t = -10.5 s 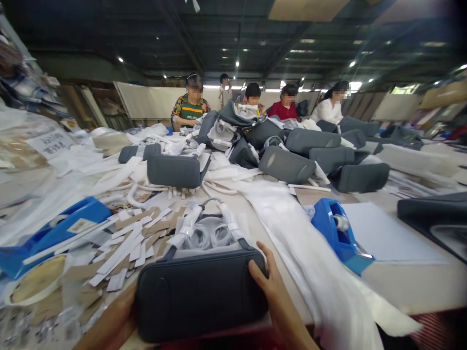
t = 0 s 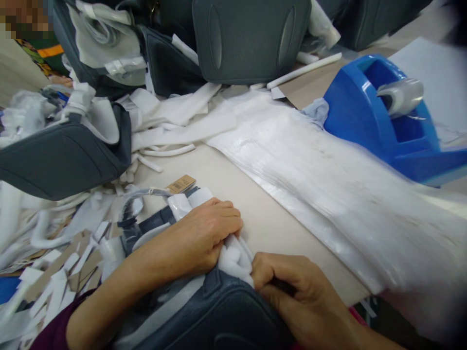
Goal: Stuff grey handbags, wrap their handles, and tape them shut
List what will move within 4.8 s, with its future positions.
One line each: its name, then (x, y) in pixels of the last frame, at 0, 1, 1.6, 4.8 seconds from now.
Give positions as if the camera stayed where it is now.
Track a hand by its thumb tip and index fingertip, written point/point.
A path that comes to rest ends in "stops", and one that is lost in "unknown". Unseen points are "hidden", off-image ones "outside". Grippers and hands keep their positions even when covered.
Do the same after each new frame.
grey handbag: (201, 311) outside outside hidden
white foam strip: (245, 255) (165, 245) hidden hidden
left hand: (221, 235)/(229, 248) (66, 273)/(117, 248) outside (139, 171)/(136, 156)
right hand: (250, 287)/(264, 310) (178, 292)/(182, 315) outside unknown

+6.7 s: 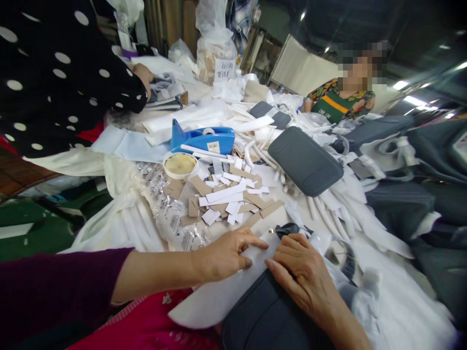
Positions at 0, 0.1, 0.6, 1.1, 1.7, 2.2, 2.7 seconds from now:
grey handbag: (281, 311) (287, 312) (290, 330) (285, 311) (282, 310) (314, 334) outside
white foam strip: (223, 287) (230, 286) (235, 292) (250, 267) (258, 253) hidden hidden
left hand: (251, 269)/(270, 250) (267, 270)/(279, 252) (215, 283)/(249, 292) (232, 292)/(249, 312) (249, 280)/(246, 295) (274, 294)/(263, 247) (306, 328)/(280, 266)
right hand: (268, 259)/(281, 281) (269, 260)/(282, 281) (264, 257)/(276, 278) (274, 270)/(276, 280) (264, 265)/(269, 274) (398, 261)/(383, 234) outside

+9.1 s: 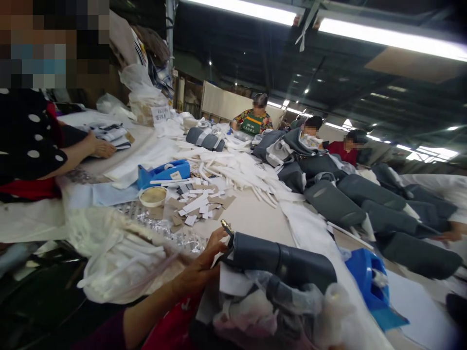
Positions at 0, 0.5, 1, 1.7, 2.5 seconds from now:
grey handbag: (274, 282) (275, 265) (257, 269) (251, 259) (238, 252)
left hand: (230, 267)/(229, 260) (220, 269)/(219, 263) (240, 226)/(234, 221) (226, 252)/(219, 239) (227, 264)/(226, 256)

